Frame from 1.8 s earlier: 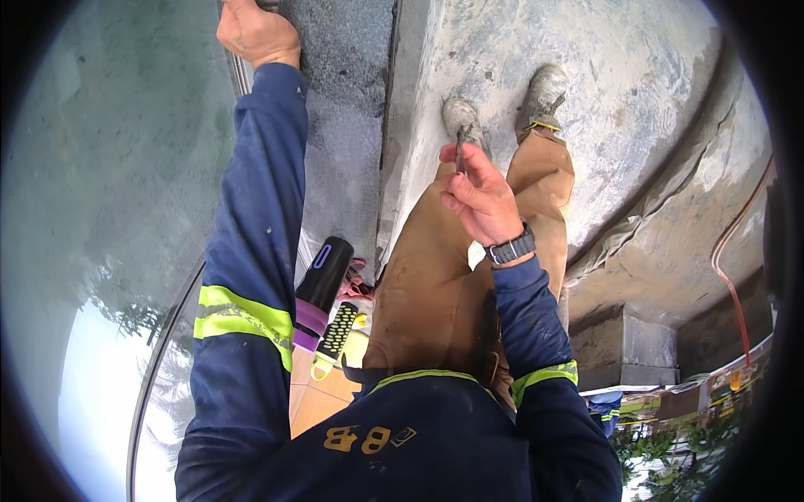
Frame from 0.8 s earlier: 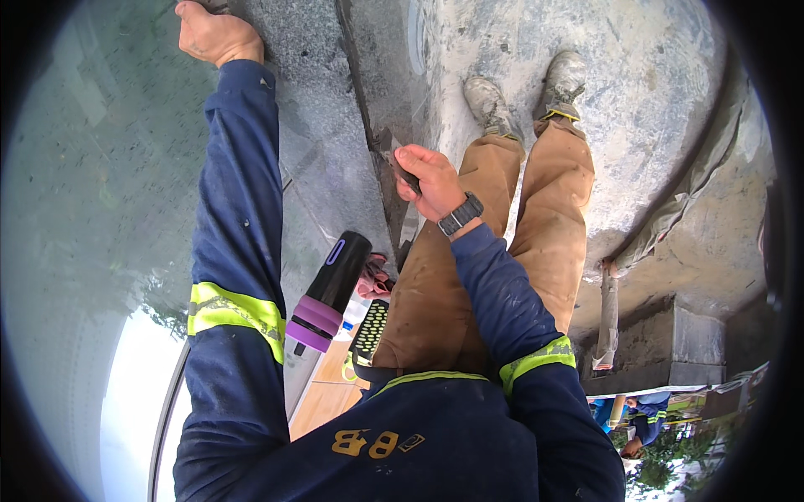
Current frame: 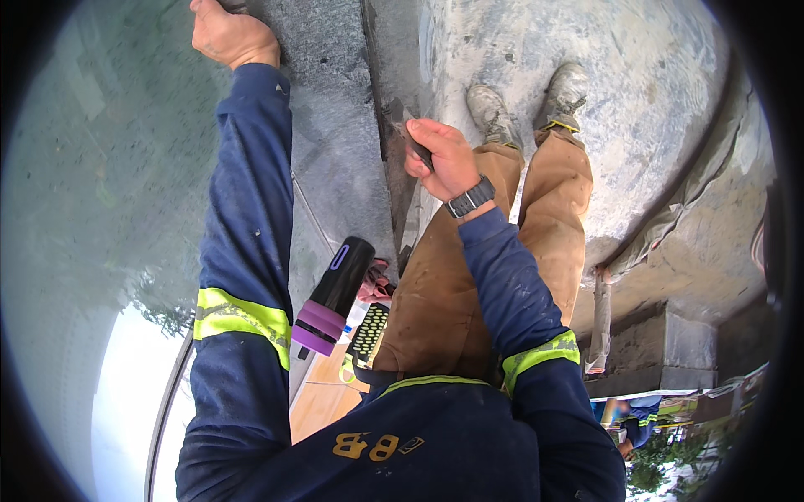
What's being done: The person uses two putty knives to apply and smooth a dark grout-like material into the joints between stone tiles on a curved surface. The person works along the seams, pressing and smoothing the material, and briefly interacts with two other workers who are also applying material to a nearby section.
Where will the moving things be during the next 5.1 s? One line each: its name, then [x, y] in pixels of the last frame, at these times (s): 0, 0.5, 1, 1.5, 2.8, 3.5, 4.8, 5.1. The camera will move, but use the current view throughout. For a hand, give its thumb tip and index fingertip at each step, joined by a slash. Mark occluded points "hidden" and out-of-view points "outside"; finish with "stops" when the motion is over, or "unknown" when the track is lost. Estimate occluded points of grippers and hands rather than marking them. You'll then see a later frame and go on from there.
wide putty knife with dark grout: [236, 6] [235, 8] [233, 2] outside [259, 0] [258, 2] [258, 4] hidden
narrow putty knife: [415, 141] [415, 128] [414, 88] outside outside outside outside outside
left hand: [190, 7]/[230, 7] [192, 8]/[232, 8] [198, 7]/[236, 11] [199, 11]/[240, 5] [218, 21]/[262, 12] [213, 20]/[256, 15] [213, 21]/[250, 12] [224, 0]/[261, 9]
right hand: [412, 124]/[407, 138] [412, 105]/[407, 122] [409, 61]/[403, 77] outside outside outside outside outside

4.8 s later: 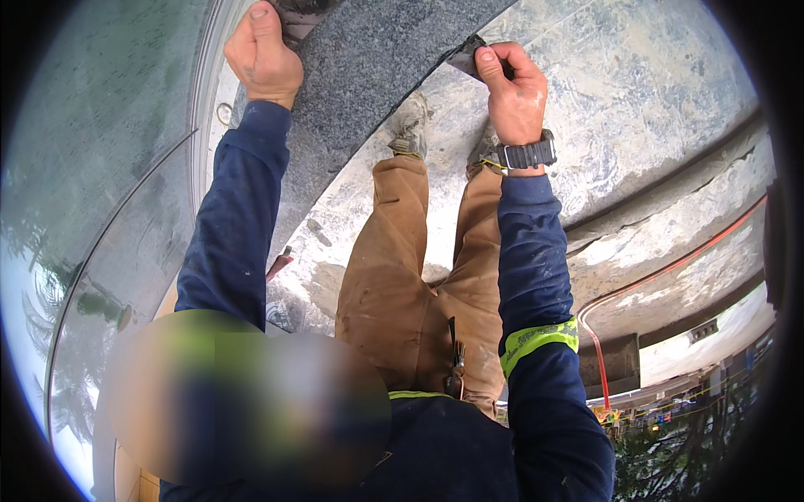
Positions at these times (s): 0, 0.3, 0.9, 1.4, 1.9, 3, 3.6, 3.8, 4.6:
wide putty knife with dark grout: [299, 13] hidden hidden hidden hidden hidden hidden hidden [199, 126]
narrow putty knife: [470, 58] [549, 78] [375, 138] [360, 87] [408, 59] [391, 114] [536, 64] [512, 135] [399, 128]
left hand: [252, 6]/[282, 7] outside/[294, 13] [200, 26]/[255, 9] [201, 120]/[237, 100] [203, 115]/[240, 98] [201, 113]/[236, 102] [205, 114]/[239, 97] [204, 116]/[229, 95] [182, 136]/[218, 140]
right hand: [476, 53]/[479, 55] [553, 87]/[566, 79] [381, 116]/[355, 111] [350, 70]/[347, 65] [412, 43]/[380, 36] [395, 99]/[371, 97] [531, 70]/[562, 64] [512, 145]/[526, 138] [385, 137]/[405, 120]

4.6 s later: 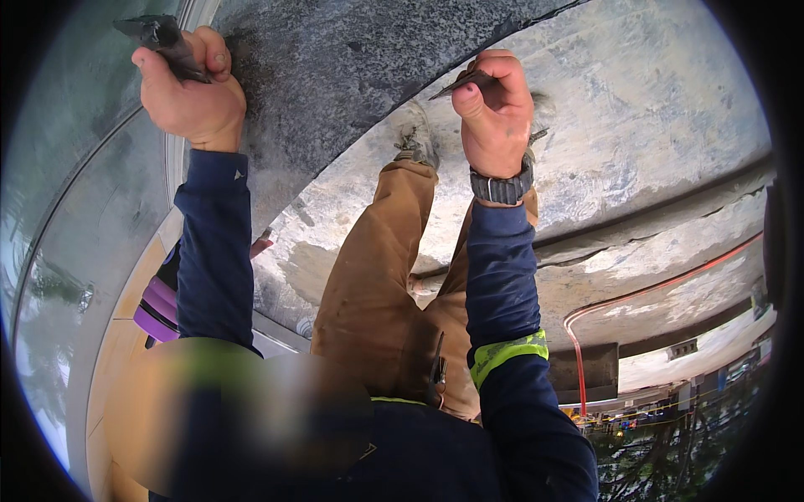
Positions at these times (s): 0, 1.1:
right hand: [446, 90]/[472, 75] [459, 72]/[482, 72]

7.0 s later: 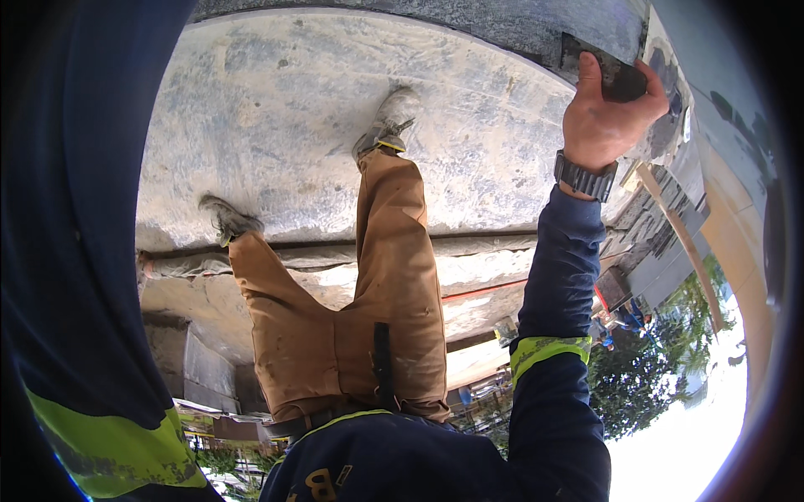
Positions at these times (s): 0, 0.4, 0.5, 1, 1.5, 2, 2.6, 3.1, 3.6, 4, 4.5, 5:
wide putty knife with dark grout: hidden hidden outside [588, 183] outside outside outside outside outside outside outside outside
narrow putty knife: [593, 65] [604, 100] [597, 140] [607, 198] [498, 200] [402, 49] [409, 36] [469, 48] [459, 51] [497, 60] [482, 58] [458, 57]
right hand: [584, 53]/[643, 69] [627, 117]/[636, 124] [613, 156]/[618, 157] [611, 213]/[610, 203] [498, 213]/[498, 207] [391, 62]/[416, 69] [398, 40]/[431, 53] [470, 52]/[481, 68] [450, 54]/[473, 75] [493, 61]/[507, 81] [492, 64]/[488, 67] [466, 62]/[453, 64]

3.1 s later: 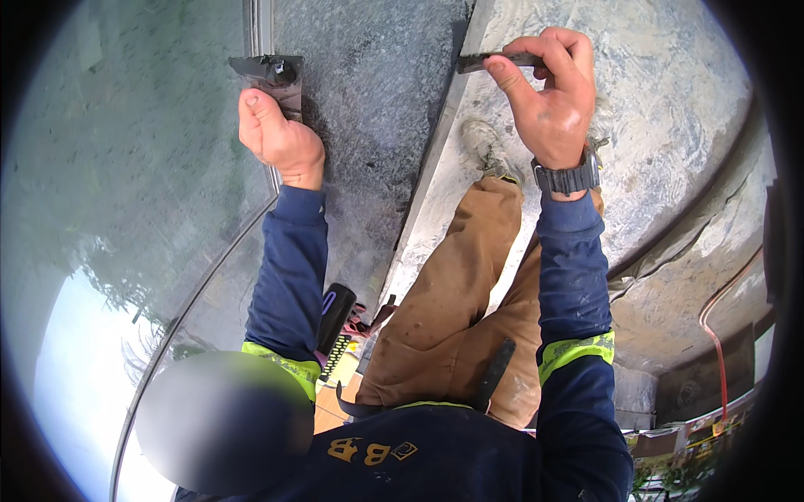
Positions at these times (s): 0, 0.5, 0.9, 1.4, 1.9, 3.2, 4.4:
wide putty knife with dark grout: [274, 80] [277, 81] [276, 82] [273, 87] [276, 85] [299, 10] [312, 8]
narrow putty knife: [482, 61] [477, 95] [489, 46] [497, 45] [511, 39] [496, 44] [499, 6]
left hand: [247, 92]/[277, 92] [248, 93]/[278, 93] [248, 95]/[277, 98] [247, 96]/[274, 97] [249, 94]/[277, 99] [256, 15]/[299, 35] [269, 9]/[299, 40]
right hand: [488, 61]/[512, 47] [483, 99]/[507, 86] [492, 50]/[521, 34] [503, 40]/[513, 31] [515, 38]/[524, 40] [506, 38]/[514, 40] outside

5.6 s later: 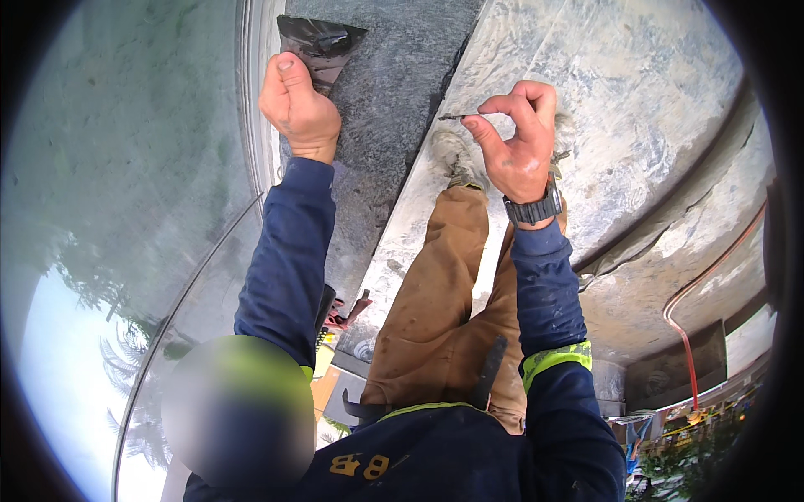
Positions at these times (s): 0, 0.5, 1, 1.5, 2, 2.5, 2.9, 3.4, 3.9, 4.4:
wide putty knife with dark grout: [322, 49] [317, 52] [323, 45] hidden hidden hidden [328, 56] [301, 56] stops
narrow putty knife: [462, 117] [481, 50] [555, 91] [457, 85] [456, 81] [469, 13] outside [521, 31] [501, 26] [505, 10]
left hand: [281, 53]/[305, 77] [281, 56]/[302, 79] [283, 50]/[308, 71] [258, 50]/[300, 57] [261, 50]/[306, 53] [263, 53]/[308, 60] [272, 64]/[310, 75] [260, 65]/[298, 65] stops
right hand: [464, 118]/[488, 105] [484, 50]/[505, 39] [564, 92]/[589, 81] [476, 79]/[454, 66] [464, 74]/[450, 59] [474, 1]/outside outside [536, 24]/[536, 19] [515, 17]/[515, 13] [525, 3]/[518, 0]

